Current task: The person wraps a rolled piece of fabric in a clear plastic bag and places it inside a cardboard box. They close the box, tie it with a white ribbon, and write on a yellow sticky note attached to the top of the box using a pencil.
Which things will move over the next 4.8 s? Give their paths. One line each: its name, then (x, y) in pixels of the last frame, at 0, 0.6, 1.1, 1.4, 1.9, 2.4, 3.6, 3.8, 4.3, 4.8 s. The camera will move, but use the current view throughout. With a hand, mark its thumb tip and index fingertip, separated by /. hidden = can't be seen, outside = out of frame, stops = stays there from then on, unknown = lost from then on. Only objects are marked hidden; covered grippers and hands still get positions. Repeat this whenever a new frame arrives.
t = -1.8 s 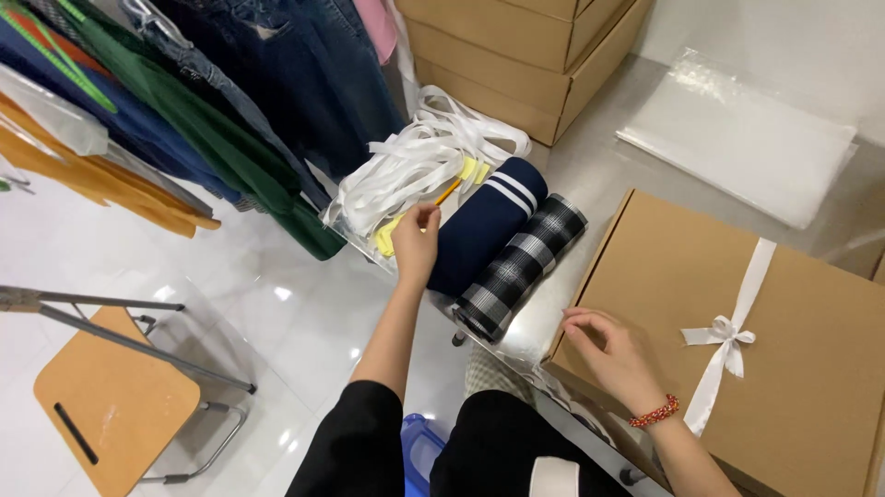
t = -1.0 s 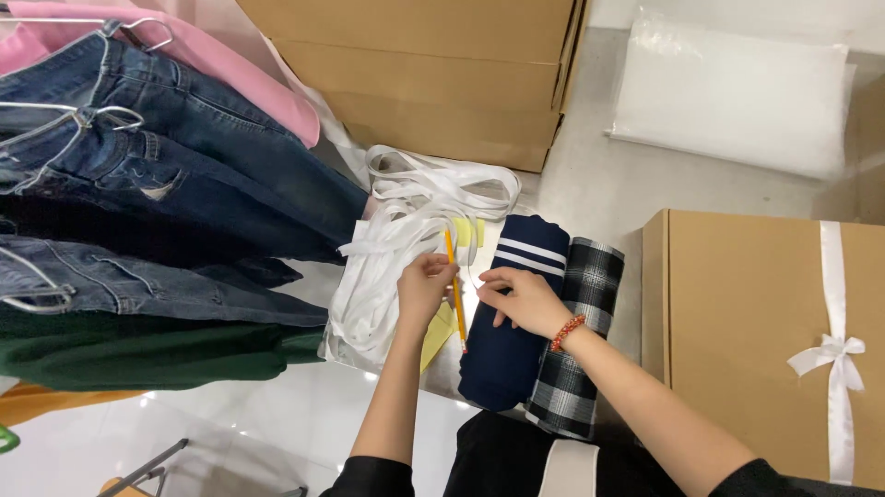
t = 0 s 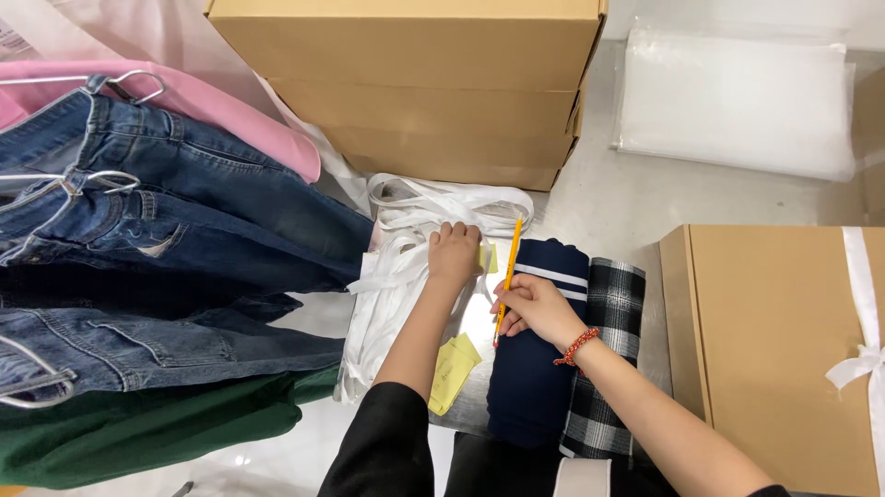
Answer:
yellow pencil: (507, 280) (508, 276) (560, 264) (598, 242) outside outside outside outside outside outside
yellow sticky note: (487, 257) (487, 268) (504, 243) (541, 271) (825, 335) outside outside outside outside outside
left hand: (477, 272)/(473, 239) (472, 255)/(477, 250) (500, 232)/(497, 222) (531, 251)/(523, 241) (743, 321)/(724, 300) outside (837, 332)/(840, 275) (831, 335)/(829, 272) (843, 334)/(838, 282) (837, 343)/(830, 267)
right hand: (501, 293)/(496, 292) (501, 291)/(497, 289) (539, 264)/(534, 259) (563, 257)/(562, 250) (818, 323)/(811, 330) outside outside outside outside (871, 327)/(871, 314)

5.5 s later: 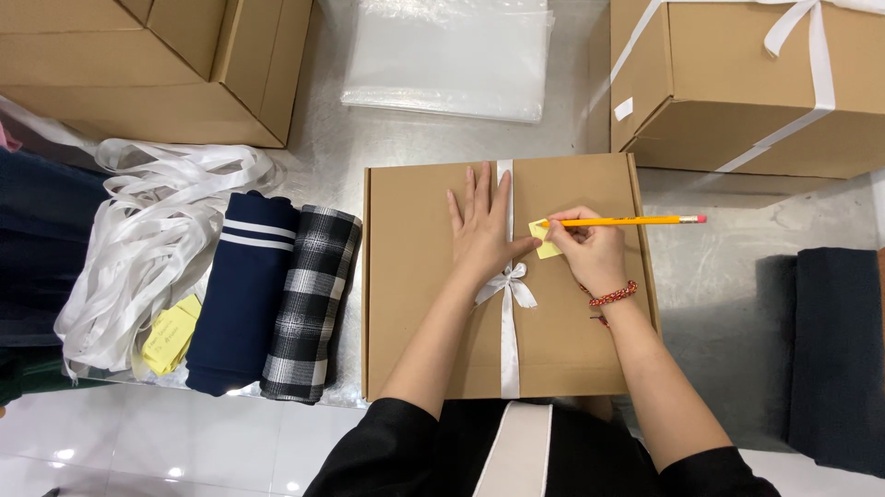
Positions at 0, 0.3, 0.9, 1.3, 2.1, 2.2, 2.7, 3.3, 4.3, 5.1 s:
yellow pencil: (622, 221) (624, 220) (630, 216) (632, 217) (637, 228) (637, 227) (634, 223) (639, 218) (649, 217) (635, 230)
left hand: (536, 246)/(504, 174) (536, 244)/(506, 177) (536, 243)/(506, 175) (535, 241)/(506, 174) (536, 236)/(522, 170) (535, 236)/(530, 187) (538, 237)/(538, 211) stops
right hand: (553, 225)/(552, 218) (556, 226)/(553, 221) (560, 224)/(559, 218) (563, 223)/(561, 218) (566, 211)/(569, 197) (563, 215)/(564, 202) (563, 222)/(561, 213) (569, 216)/(567, 207) (578, 212)/(574, 204) (559, 231)/(556, 221)

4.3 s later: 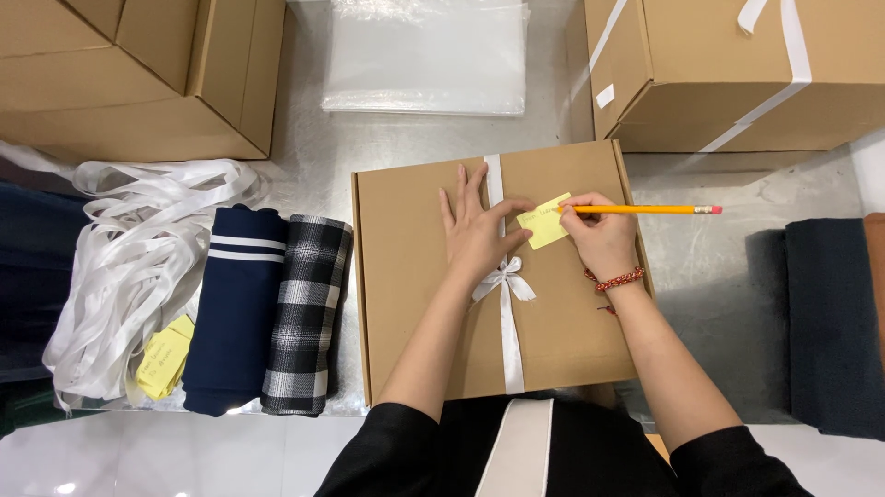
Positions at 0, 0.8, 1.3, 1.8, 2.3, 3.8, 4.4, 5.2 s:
yellow pencil: (639, 210) (626, 223) (616, 225) (624, 220) (686, 209) (632, 207) (639, 204) (646, 205)
right hand: (569, 210)/(564, 202) (552, 229)/(548, 219) (544, 228)/(541, 219) (551, 225)/(546, 218) (640, 180)/(637, 174) (559, 217)/(557, 209) (565, 216)/(563, 209) (574, 213)/(571, 204)

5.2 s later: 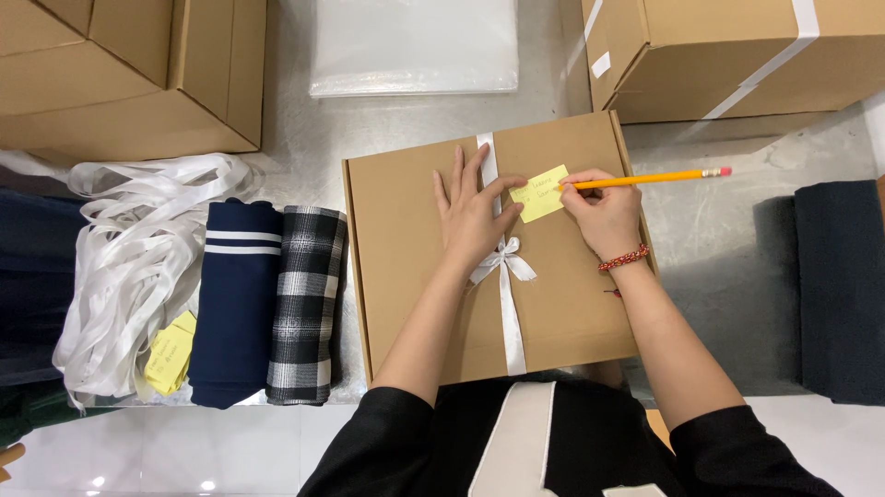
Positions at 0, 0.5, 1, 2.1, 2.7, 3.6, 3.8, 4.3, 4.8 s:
yellow pencil: (643, 178) (647, 179) (651, 178) (562, 245) (589, 240) (490, 217) (436, 209) (188, 271) hidden
yellow sticky note: (539, 193) (539, 193) (539, 193) (527, 187) (533, 185) (522, 212) stops
left hand: (519, 209)/(521, 184) (519, 210)/(521, 185) (519, 211)/(521, 185) (506, 192)/(490, 160) (501, 206)/(496, 169) (473, 228)/(477, 222) (429, 250)/(428, 244) (196, 307)/(186, 299) (225, 292)/(216, 282)
right hand: (569, 191)/(566, 182) (573, 189)/(569, 184) (575, 193)/(570, 187) (533, 204)/(523, 193) (563, 181)/(552, 159) (499, 196)/(499, 137) (447, 222)/(426, 164) (390, 263)/(357, 206) (370, 245)/(347, 209)

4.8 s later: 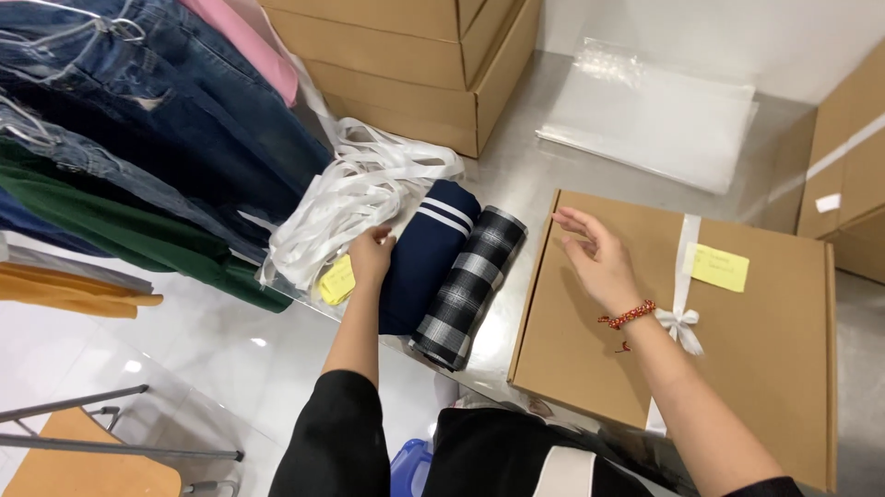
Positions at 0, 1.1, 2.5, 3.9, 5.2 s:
yellow sticky note: (719, 268) (713, 247) outside outside outside
cardboard box with white ribbon bow: (678, 331) (658, 297) outside outside outside
left hand: (393, 241)/(389, 231) (535, 257)/(516, 267) outside/(875, 52) outside (555, 245)/(547, 282)
right hand: (567, 242)/(562, 207) (809, 389)/(780, 382) outside outside (683, 263)/(673, 250)

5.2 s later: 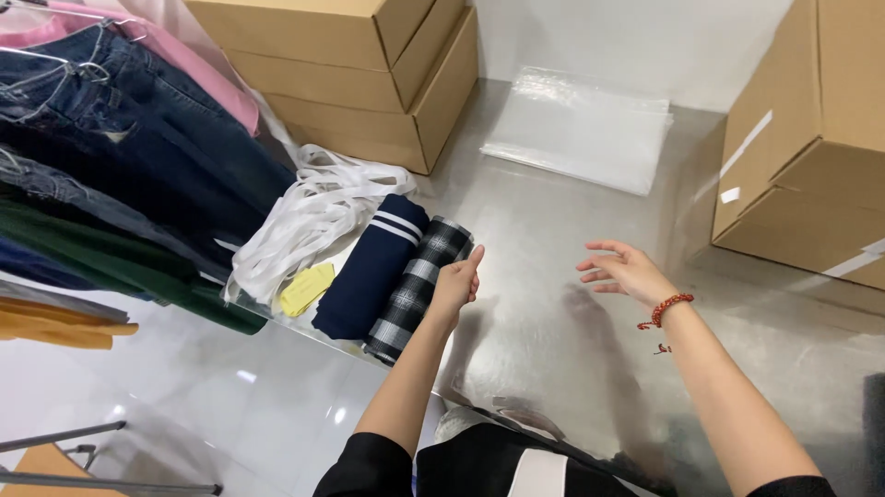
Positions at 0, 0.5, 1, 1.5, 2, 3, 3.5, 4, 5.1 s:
clear plastic bag: (581, 130) (581, 130) (581, 130) (572, 135) (575, 137) (566, 232) (558, 235) (566, 189) (585, 244)
left hand: (480, 249)/(476, 284) (482, 238)/(484, 230) (498, 154)/(491, 158) (490, 153)/(479, 151) (480, 94)/(479, 100) (490, 211)/(487, 208) (473, 204)/(474, 204) (449, 204)/(455, 197) (514, 293)/(484, 258)
right hand: (593, 258)/(589, 247) (588, 236)/(595, 229) (637, 188)/(657, 182) (646, 175)/(654, 174) (685, 133)/(686, 131) (659, 222)/(658, 228) (676, 215)/(641, 228) (778, 109)/(716, 114) (711, 314)/(704, 315)

